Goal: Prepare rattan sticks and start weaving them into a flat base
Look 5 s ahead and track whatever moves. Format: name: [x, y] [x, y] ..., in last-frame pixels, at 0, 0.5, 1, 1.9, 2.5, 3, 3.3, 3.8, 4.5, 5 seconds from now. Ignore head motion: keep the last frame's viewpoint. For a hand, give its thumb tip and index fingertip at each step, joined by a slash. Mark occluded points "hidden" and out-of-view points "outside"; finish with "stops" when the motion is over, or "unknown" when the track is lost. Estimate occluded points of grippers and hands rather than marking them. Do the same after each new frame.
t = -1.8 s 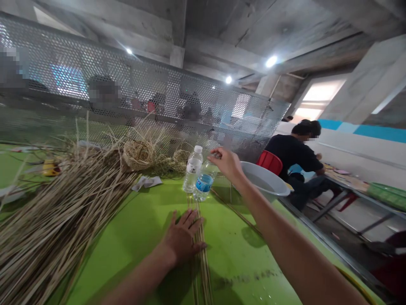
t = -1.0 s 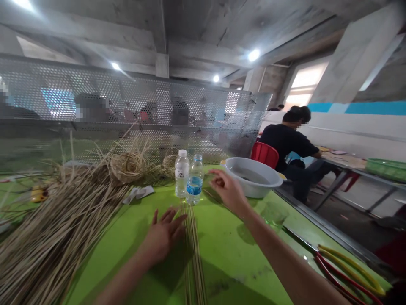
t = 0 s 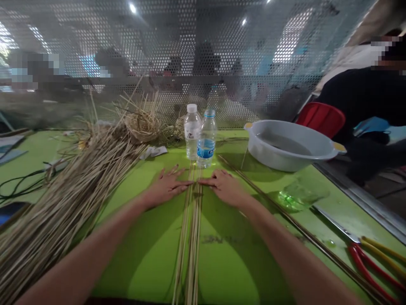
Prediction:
small bunch of rattan sticks: [191, 229] [192, 213] [192, 206] [191, 205] [191, 211] [191, 224] [191, 223] [191, 213] stops
right hand: [212, 184]/[198, 181] [214, 186]/[197, 181] [211, 185]/[197, 181] [208, 188]/[194, 185] [211, 188]/[196, 185] [211, 187]/[196, 184] [210, 187]/[197, 184] [230, 172]/[227, 172] [249, 175]/[246, 176] [249, 175]/[247, 178]

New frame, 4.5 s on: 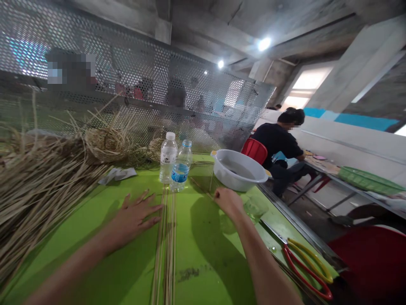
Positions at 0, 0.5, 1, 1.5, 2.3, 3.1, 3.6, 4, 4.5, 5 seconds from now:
left hand: [158, 220]/[163, 206] [159, 221]/[163, 207] [170, 242]/[177, 225] [172, 250]/[180, 227] [169, 248]/[177, 219] [168, 243]/[174, 219] [169, 241]/[175, 225] [170, 241]/[174, 226] [169, 241]/[174, 225] [171, 240]/[173, 228]
right hand: [218, 198]/[216, 199] [217, 198]/[216, 201] [215, 199]/[215, 200] [216, 195]/[214, 197] [189, 215]/[175, 215] [188, 214]/[175, 214] [190, 215]/[176, 214] [191, 215]/[175, 215] [190, 214]/[175, 214] [188, 217]/[176, 216]

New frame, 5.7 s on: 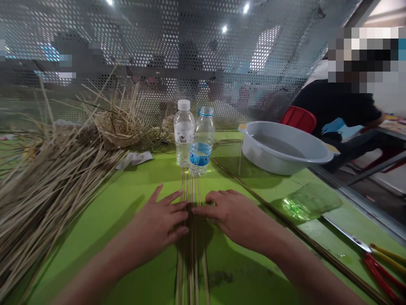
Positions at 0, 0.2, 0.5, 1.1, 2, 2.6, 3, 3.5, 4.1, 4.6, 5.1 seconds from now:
plastic bottle with blue label: [202, 145] [202, 145] [202, 145] [202, 145] [201, 146] [210, 145] stops
left hand: [188, 230]/[192, 221] [189, 230]/[193, 221] [189, 232]/[193, 220] [191, 226]/[195, 205] [197, 222]/[194, 206] [195, 225]/[196, 204] [196, 203]/[193, 187] [196, 198]/[195, 183] [191, 196]/[194, 183] stops
right hand: [211, 213]/[193, 211] [211, 221]/[193, 220] [211, 223]/[196, 226] [214, 224]/[199, 227] [193, 166]/[202, 152] [202, 164]/[209, 153] [203, 163]/[209, 154] [204, 163]/[213, 153] [215, 170]/[220, 168] [212, 185]/[194, 178] [210, 183]/[195, 181]

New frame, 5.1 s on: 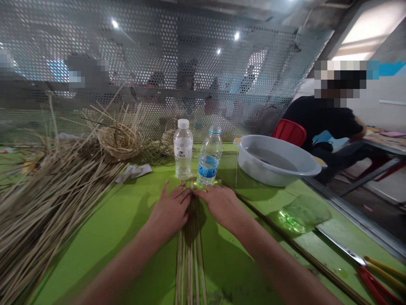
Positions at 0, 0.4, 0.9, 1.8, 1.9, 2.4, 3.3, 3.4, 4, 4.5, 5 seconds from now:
left hand: [188, 210]/[194, 196] [189, 210]/[194, 195] [189, 209]/[194, 194] [182, 225]/[187, 210] [183, 231]/[189, 215] [179, 227]/[183, 207] [183, 233]/[189, 212] [187, 241]/[193, 217] [200, 265]/[205, 225] [197, 263]/[203, 223] [186, 249]/[202, 222]
right hand: [209, 196]/[194, 194] [208, 197]/[195, 195] [210, 198]/[195, 193] [215, 200]/[195, 194] [215, 204]/[193, 196] [209, 205]/[187, 199] [213, 201]/[194, 194] [213, 203]/[194, 196] [214, 204]/[196, 199] [213, 205]/[196, 200] [216, 222]/[197, 221]

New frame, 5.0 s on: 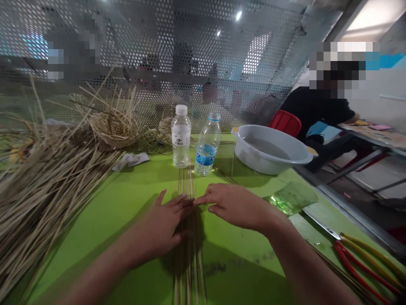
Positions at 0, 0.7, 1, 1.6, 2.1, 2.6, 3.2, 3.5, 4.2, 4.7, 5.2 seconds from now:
left hand: [184, 230]/[199, 207] [185, 230]/[198, 209] [186, 230]/[199, 209] [186, 232]/[198, 208] [183, 225]/[190, 203] [184, 228]/[191, 205] [187, 236]/[191, 204] [186, 236]/[191, 204] [179, 223]/[185, 198] [179, 223]/[184, 196] [182, 219]/[186, 196]
right hand: [212, 206]/[194, 205] [219, 228]/[199, 230] [220, 227]/[198, 228] [222, 226]/[200, 228] [212, 229]/[191, 232] [213, 231]/[189, 235] [209, 235]/[189, 239] [208, 237]/[188, 240] [205, 238]/[183, 241] [202, 241]/[182, 241] [209, 226]/[190, 226]

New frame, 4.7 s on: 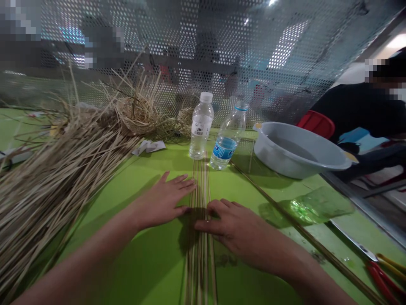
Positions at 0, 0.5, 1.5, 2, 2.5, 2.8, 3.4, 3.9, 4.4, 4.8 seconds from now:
plastic bottle with blue label: [228, 140] [228, 140] [219, 141] [214, 142] [214, 143] [213, 142] stops
single long rattan stick: hidden hidden hidden hidden hidden hidden [282, 208] [282, 208] [279, 209] [287, 222]
right hand: [213, 231]/[194, 227] [222, 218]/[202, 214] unknown

